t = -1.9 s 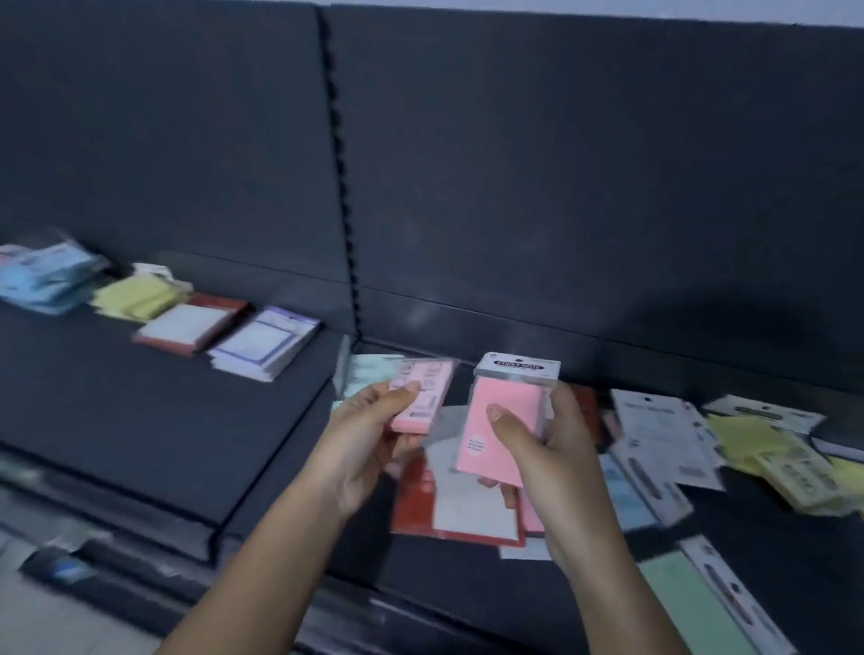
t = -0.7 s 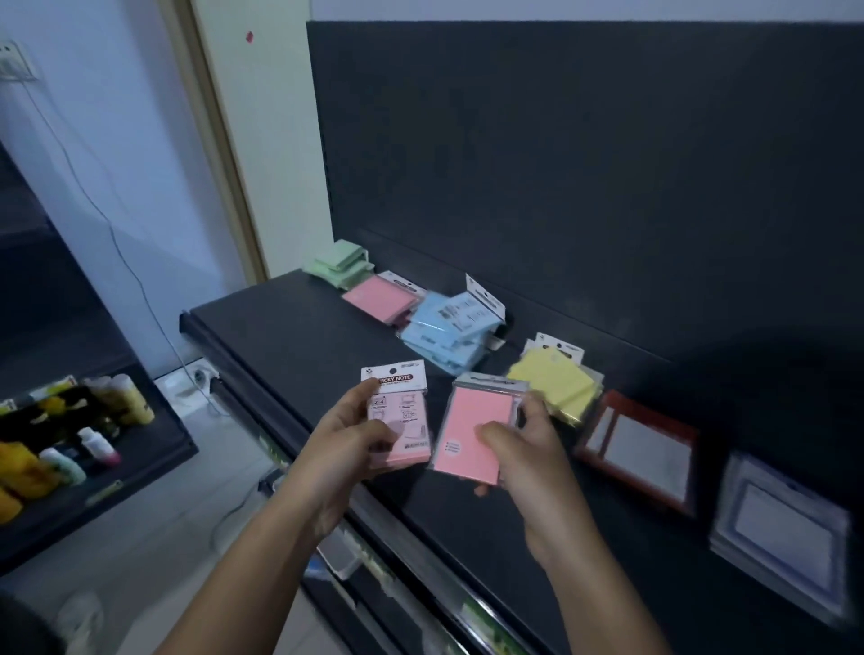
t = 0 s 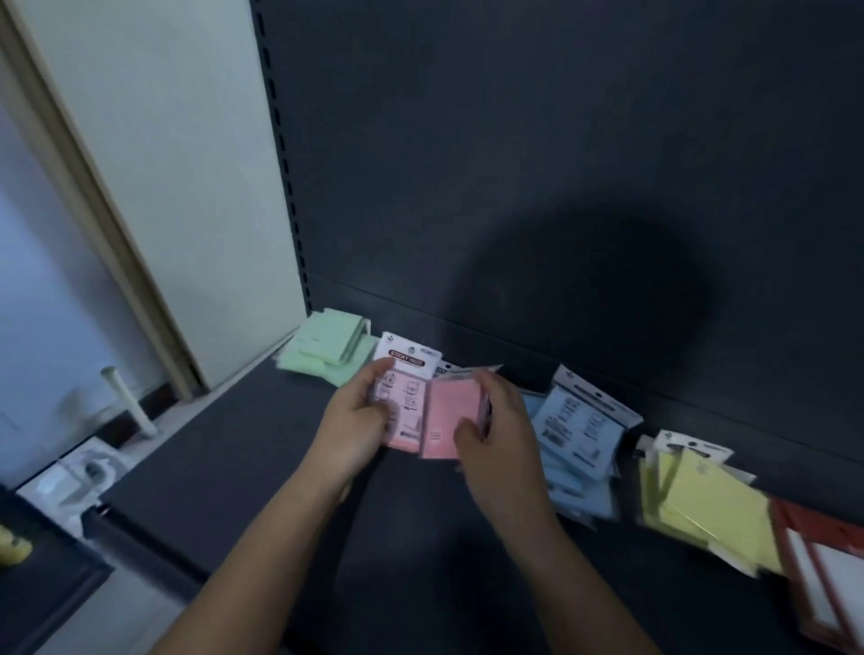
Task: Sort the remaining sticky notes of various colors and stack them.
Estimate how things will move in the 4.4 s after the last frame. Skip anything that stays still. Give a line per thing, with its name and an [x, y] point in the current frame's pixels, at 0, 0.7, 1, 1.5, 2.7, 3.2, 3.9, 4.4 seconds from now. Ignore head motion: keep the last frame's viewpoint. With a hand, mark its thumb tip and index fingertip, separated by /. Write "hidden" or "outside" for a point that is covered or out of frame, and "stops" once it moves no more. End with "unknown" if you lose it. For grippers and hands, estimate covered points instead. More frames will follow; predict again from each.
pink sticky note pack: [452, 413] [439, 397] [443, 404] stops
left hand: [384, 403]/[399, 360] [395, 374]/[403, 340] [522, 443]/[525, 397] outside outside outside outside unknown
right hand: [462, 421]/[464, 364] [432, 401]/[475, 362] [495, 518]/[483, 459] unknown

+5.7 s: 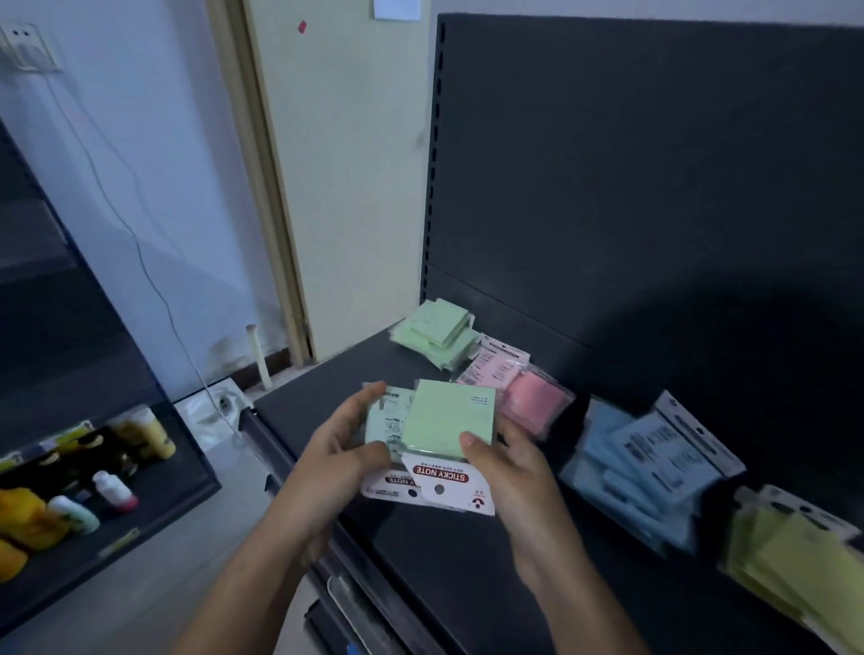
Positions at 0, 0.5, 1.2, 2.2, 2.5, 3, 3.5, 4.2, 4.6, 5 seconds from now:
pale green sticky note pack: [389, 421] [403, 306] [411, 294] hidden hidden hidden hidden hidden hidden hidden
green sticky note pack: [450, 421] [444, 312] [443, 313] hidden hidden hidden hidden hidden hidden [478, 340]
left hand: [390, 457]/[395, 386] [393, 315]/[406, 283] [414, 284]/[422, 283] outside outside unknown
right hand: [459, 435]/[454, 409] [444, 315]/[453, 293] [434, 326]/[459, 310] outside outside unknown

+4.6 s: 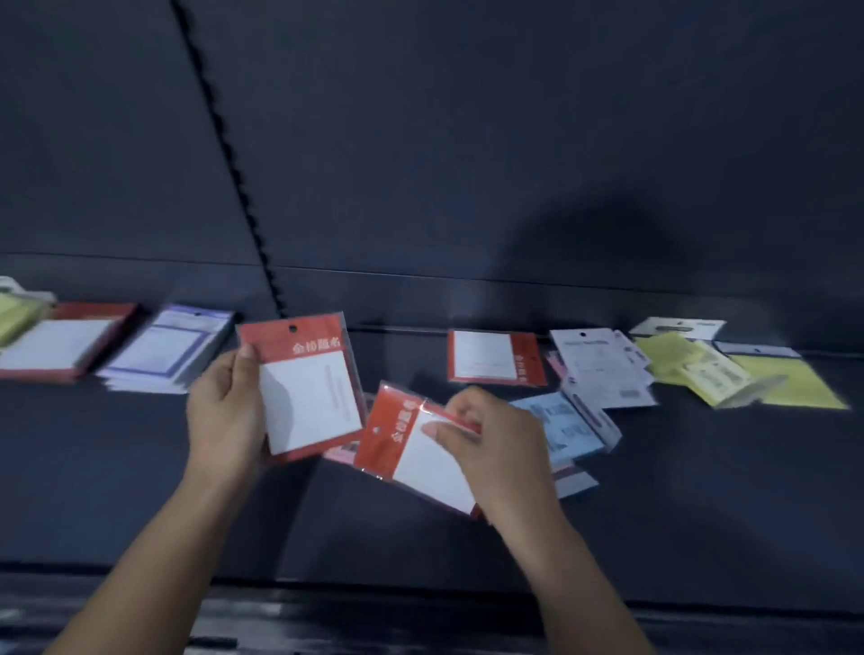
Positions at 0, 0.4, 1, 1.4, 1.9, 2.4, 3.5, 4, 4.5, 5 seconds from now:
red and white note pack: [305, 386] [26, 455] outside outside outside hidden hidden hidden hidden hidden
red and white note pack: [425, 452] [221, 436] outside outside [42, 315] [46, 338] stops
narrow yellow sticky note pack: [667, 357] [667, 357] [667, 357] [667, 357] [667, 357] [667, 357] [667, 357] [667, 357] [672, 351] [686, 308]
square yellow sticky note pack: [715, 377] [715, 377] [715, 377] [715, 377] [715, 377] [715, 377] [715, 377] [715, 377] [721, 372] [779, 341]
left hand: [248, 339]/[277, 363] outside outside outside [8, 330]/[17, 297] [46, 364]/[48, 314] [610, 596]/[624, 537] [673, 383]/[658, 350] [673, 365]/[655, 319] [700, 342]/[673, 298]
right hand: [422, 414]/[439, 415] [263, 411]/[250, 401] [28, 430]/[16, 402] [4, 375]/outside [42, 345]/[55, 303] [68, 361]/[88, 323] outside [804, 516]/[807, 472] [753, 398]/[747, 352] [770, 322]/[811, 331]

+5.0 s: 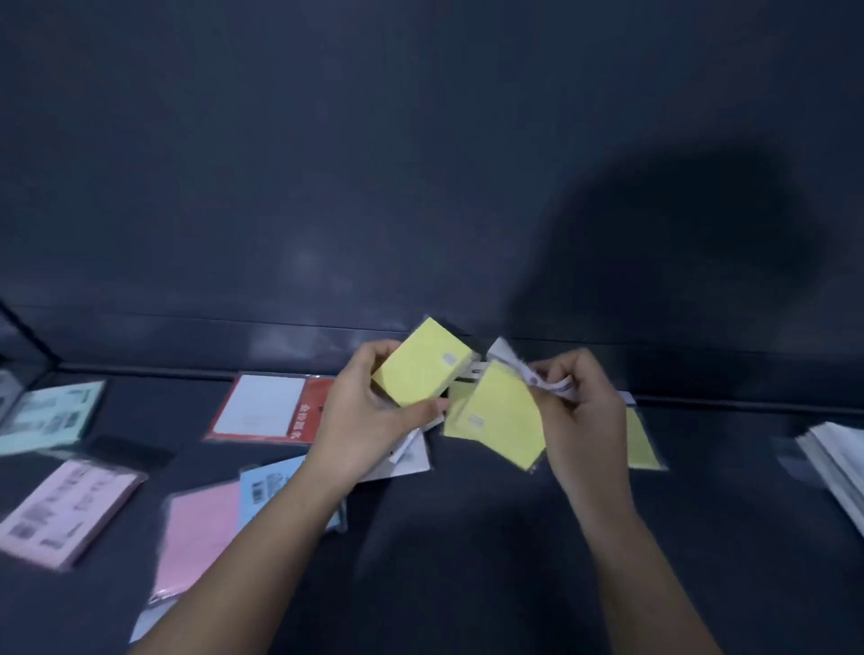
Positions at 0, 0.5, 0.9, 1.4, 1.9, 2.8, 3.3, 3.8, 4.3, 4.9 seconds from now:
narrow yellow sticky note pack: [421, 365] outside outside outside outside outside outside stops
square yellow sticky note pack: [506, 409] [42, 497] outside outside outside outside outside stops
large pink sticky note pack: [197, 540] [197, 540] [197, 540] [197, 540] [197, 540] [197, 540] [197, 540] [197, 540] [197, 540] [219, 539]
left hand: [443, 403]/[414, 351] outside outside outside outside outside outside outside [94, 640]/[140, 557] [217, 576]/[250, 431]
right hand: [526, 380]/[545, 397] [28, 476]/[67, 432] outside outside outside outside outside outside outside [372, 468]/[385, 432]

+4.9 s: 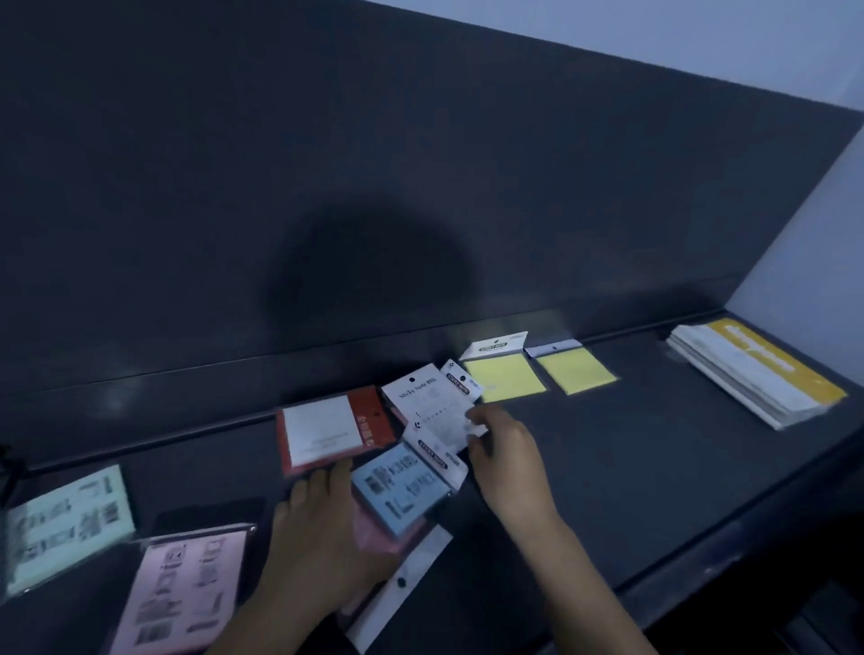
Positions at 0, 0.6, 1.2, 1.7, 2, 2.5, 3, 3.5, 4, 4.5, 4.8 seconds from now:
large pink sticky note pack: [378, 537] [321, 562] [254, 570] outside hidden hidden hidden hidden hidden hidden hidden
narrow pink sticky note pack: [462, 384] [462, 371] [473, 374] outside outside hidden hidden hidden hidden hidden hidden
left hand: [430, 543]/[354, 442] [349, 538]/[316, 499] [238, 565]/[258, 556] outside unknown
right hand: [476, 431]/[469, 403] [464, 374]/[471, 389] [484, 332]/[486, 334] outside unknown

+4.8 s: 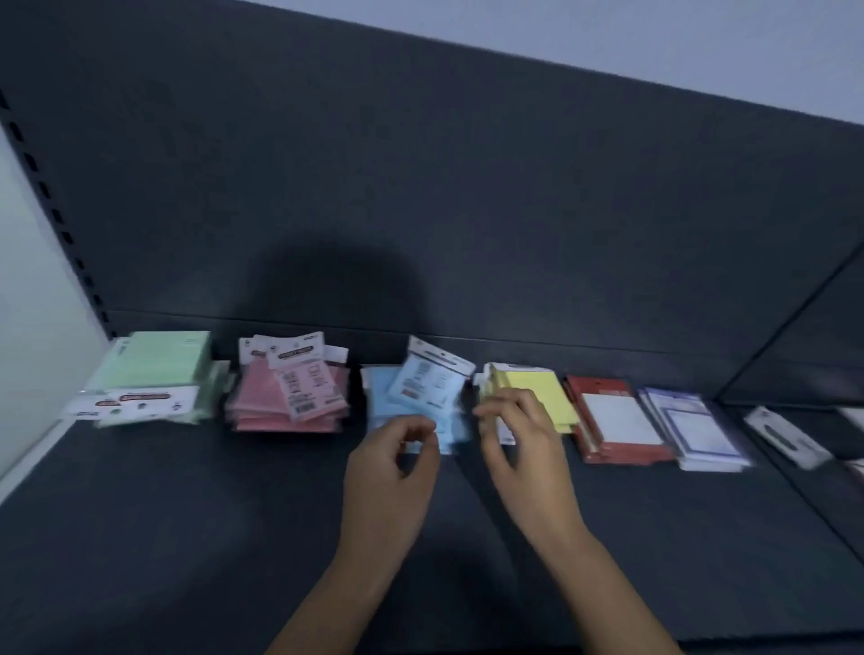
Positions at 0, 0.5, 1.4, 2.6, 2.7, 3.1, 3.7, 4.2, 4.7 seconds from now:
left hand: [434, 439]/[445, 430] outside outside outside outside outside outside outside outside
right hand: [483, 424]/[470, 414] outside outside outside outside outside outside outside outside

